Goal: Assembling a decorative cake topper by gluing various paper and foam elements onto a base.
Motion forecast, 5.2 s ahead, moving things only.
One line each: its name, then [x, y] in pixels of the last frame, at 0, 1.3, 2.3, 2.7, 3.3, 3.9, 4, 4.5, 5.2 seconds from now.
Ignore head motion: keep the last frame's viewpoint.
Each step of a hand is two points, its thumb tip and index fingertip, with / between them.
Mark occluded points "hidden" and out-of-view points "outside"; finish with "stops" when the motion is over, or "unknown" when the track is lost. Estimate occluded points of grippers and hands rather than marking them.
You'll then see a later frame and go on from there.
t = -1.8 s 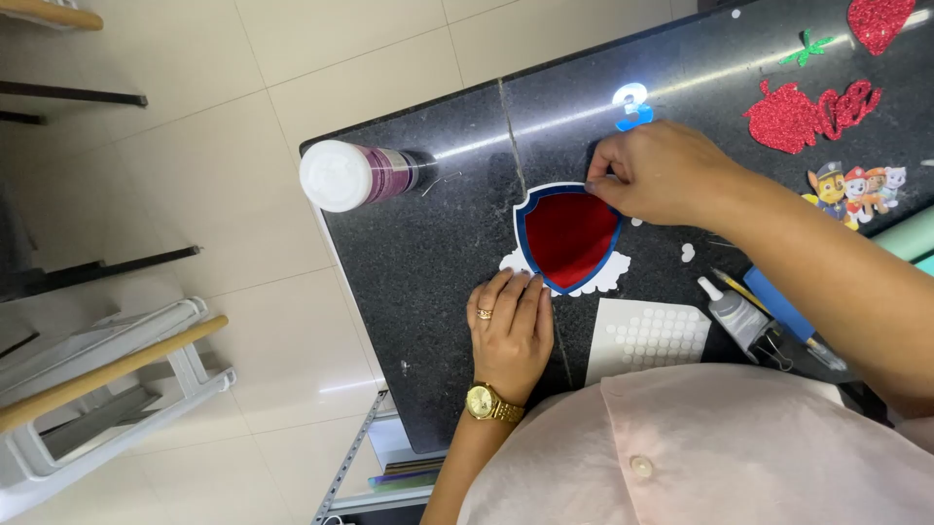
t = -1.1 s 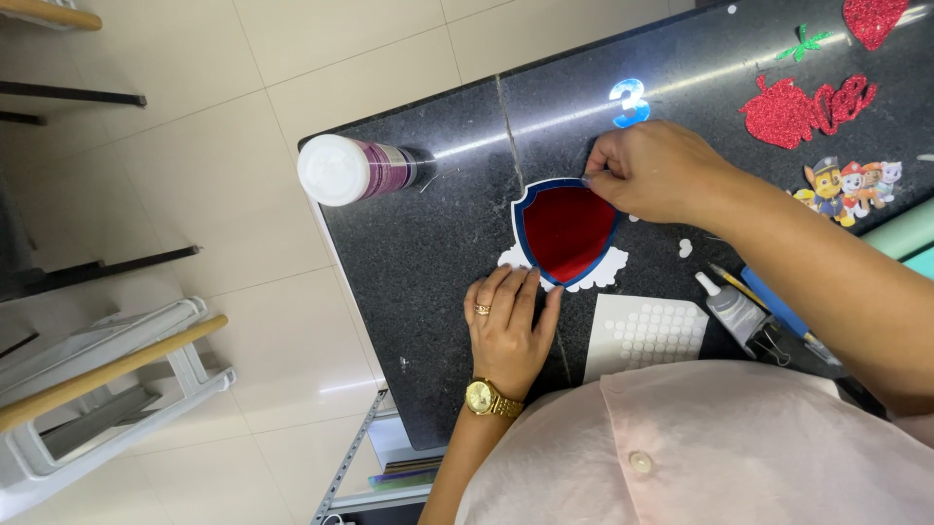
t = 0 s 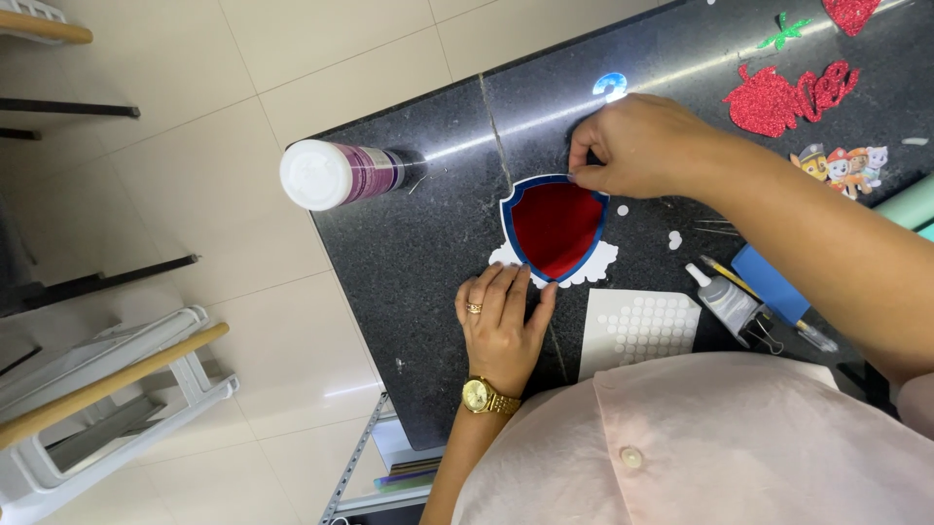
red and blue shield cutout: [556, 227] [557, 227] [557, 228] [556, 229] [557, 227] [582, 191] [593, 196] [564, 238] [564, 259]
left hand: [556, 282]/[528, 269] [549, 282]/[529, 266] [551, 284]/[529, 266] [551, 283]/[529, 266] [554, 282]/[530, 266] [542, 293]/[531, 290] [518, 292]/[513, 287] [521, 280]/[518, 272] [527, 292]/[529, 290]
right hand: [579, 176]/[585, 181] [580, 178]/[590, 181] [575, 176]/[586, 181] [578, 175]/[587, 176] [571, 179]/[583, 184] [619, 128]/[621, 140] [626, 137]/[631, 143] [584, 181]/[595, 189] [621, 248]/[614, 243]

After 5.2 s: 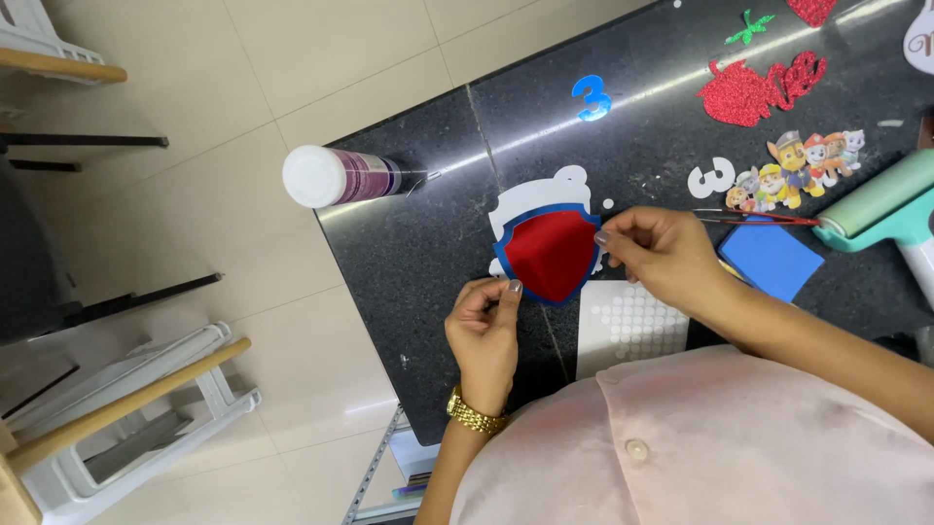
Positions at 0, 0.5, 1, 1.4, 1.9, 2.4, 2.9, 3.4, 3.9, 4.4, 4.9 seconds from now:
red and blue shield cutout: [550, 252] [532, 255] [534, 240] stops
left hand: [515, 285]/[517, 283] [502, 292]/[505, 289] [495, 271]/[501, 278] stops
right hand: [606, 241]/[599, 237] [583, 236]/[582, 232] [590, 215]/[591, 219] [587, 212]/[589, 217] [583, 212]/[585, 217] [575, 212]/[588, 229] [573, 210]/[588, 228] [572, 211]/[587, 229] [575, 208]/[589, 229] [574, 209]/[590, 230] [582, 214]/[586, 217]

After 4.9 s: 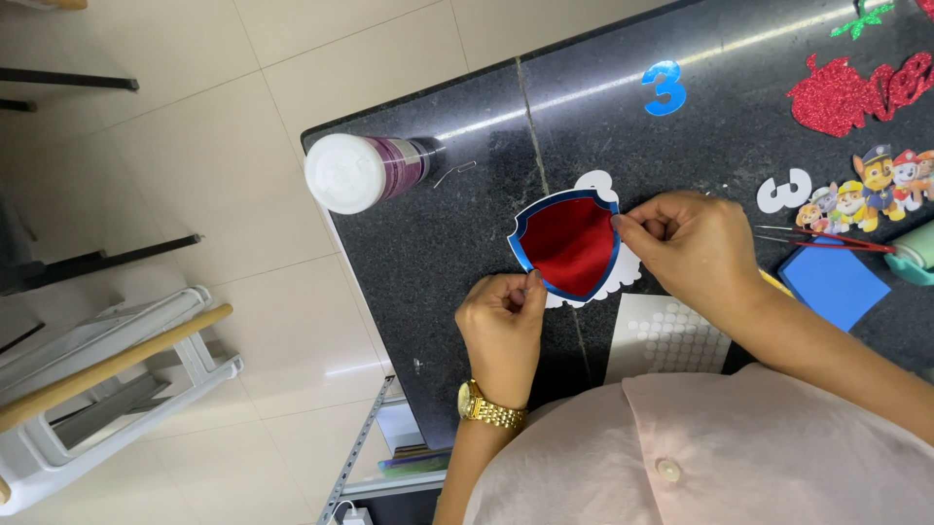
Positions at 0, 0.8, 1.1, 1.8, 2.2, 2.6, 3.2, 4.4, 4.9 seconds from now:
red and blue shield cutout: [566, 245] [566, 247] [568, 248] [566, 249] [570, 245] [581, 256] [575, 249] [528, 296] [535, 309]
white number 3 cutout: [784, 191] [784, 191] [784, 191] [784, 191] [784, 191] [784, 191] [784, 191] [782, 182] [700, 256]
left hand: [530, 278]/[533, 285] [536, 277]/[531, 298] [535, 280]/[532, 301] [536, 280]/[532, 304] [534, 275]/[529, 289] [588, 280]/[574, 235] [606, 276]/[588, 215] [592, 327]/[578, 278] [638, 287]/[641, 250]
right hand: [630, 223]/[635, 226] [622, 216]/[635, 237] [623, 219]/[636, 241] [621, 220]/[634, 242] [629, 220]/[636, 221] [638, 239]/[624, 218] [610, 315]/[606, 252] [802, 192]/[784, 160] [706, 249]/[717, 253]

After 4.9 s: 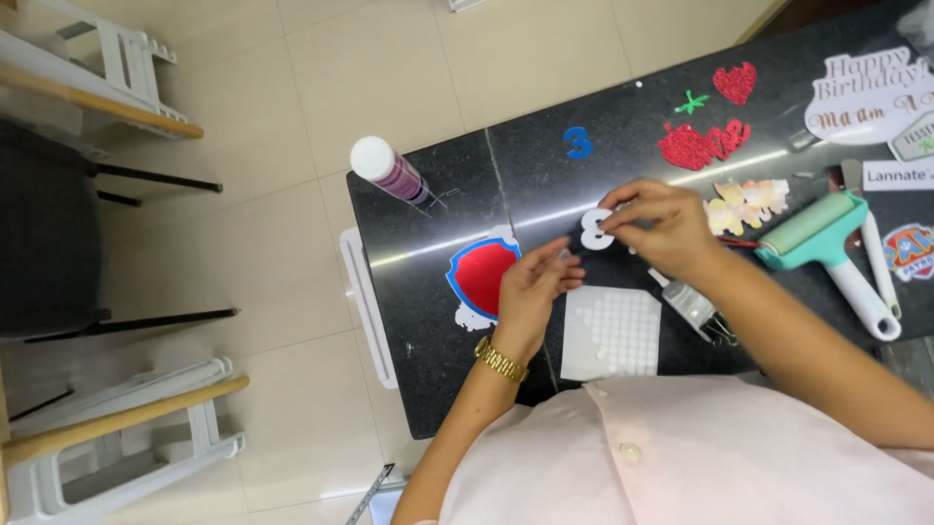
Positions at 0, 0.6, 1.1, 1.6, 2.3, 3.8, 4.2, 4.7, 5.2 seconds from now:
white number 3 cutout: [595, 229] [546, 211] [538, 186] [533, 189] [533, 185] [533, 185] [533, 185] [523, 145] [530, 153]
purple and white glue bottle: [391, 172] [391, 172] [391, 172] [391, 172] [391, 172] [393, 172] [549, 52] [689, 71] [660, 79]
left hand: [564, 262]/[566, 240] [533, 214]/[533, 190] [541, 171]/[556, 171] [514, 180]/[535, 174] [541, 208]/[528, 180] [424, 196]/[397, 182] [423, 198]/[381, 180] [541, 162]/[502, 100] [538, 155]/[524, 148]
right hand: [601, 227]/[605, 225] [592, 151]/[585, 135] [589, 158]/[573, 134] [597, 166]/[586, 149] [587, 150]/[564, 106] [402, 199]/[385, 168] [536, 96]/[532, 46] [668, 103]/[674, 79] [651, 89]/[650, 81]

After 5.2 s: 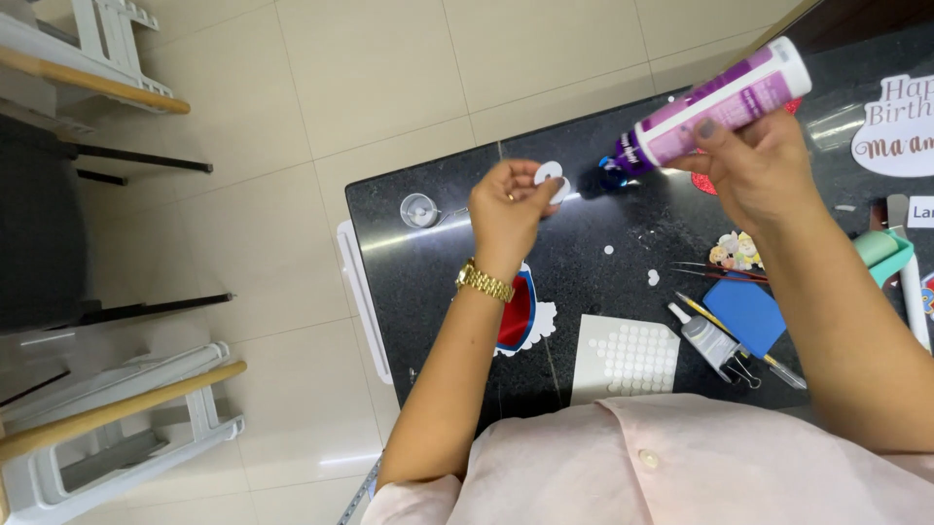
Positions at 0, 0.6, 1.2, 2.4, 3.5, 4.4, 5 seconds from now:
white number 3 cutout: [552, 182] [563, 211] [561, 200] [558, 192] [568, 232] stops
shiny blue number 3 cutout: [613, 174] [613, 174] [613, 174] [613, 174] [613, 174] [606, 181] [607, 229]
purple and white glue bottle: [708, 112] [617, 136] [626, 128] [638, 135] [762, 67] [775, 86] [679, 133]
left hand: [560, 183]/[544, 174] [560, 212]/[547, 193] [566, 207]/[553, 190] [550, 208]/[548, 186] [553, 217]/[554, 209] [591, 188]/[592, 193] [586, 233]/[586, 244]
right hand: [698, 126]/[694, 112] [597, 169]/[615, 131] [597, 161]/[615, 135] [613, 169]/[629, 148] [770, 57]/[762, 66] [774, 96]/[779, 77] [655, 170]/[668, 125]

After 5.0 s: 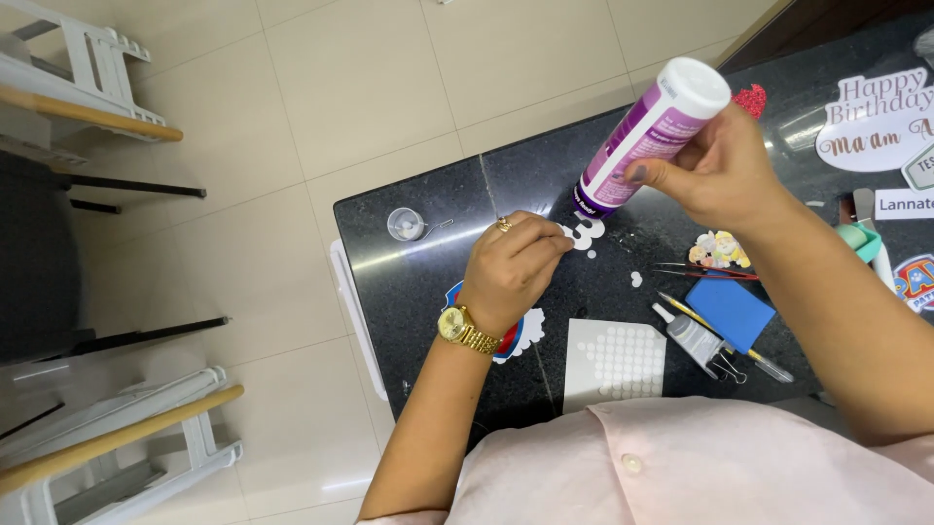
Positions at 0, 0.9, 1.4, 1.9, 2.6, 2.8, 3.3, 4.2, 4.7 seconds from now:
shiny blue number 3 cutout: [585, 232] [570, 240] [568, 246] [552, 279] [484, 307] [490, 305] [550, 309] [555, 240] [555, 240]
purple and white glue bottle: [649, 139] [646, 160] [633, 168] [497, 144] [382, 214] stops
left hand: [566, 237]/[566, 248] [554, 237]/[558, 249] [553, 241]/[556, 254] [526, 282]/[533, 293] [469, 323]/[464, 316] [474, 321]/[470, 310] [534, 314]/[535, 302] [542, 256]/[529, 244] [543, 254]/[533, 247]
right hand: [627, 174]/[637, 131] [624, 199]/[630, 154] [611, 200]/[621, 162] [482, 178]/[494, 126] [387, 250]/[369, 205] [404, 240]/[368, 189] [547, 297]/[543, 290] [572, 225]/[571, 229] [572, 225]/[571, 228]

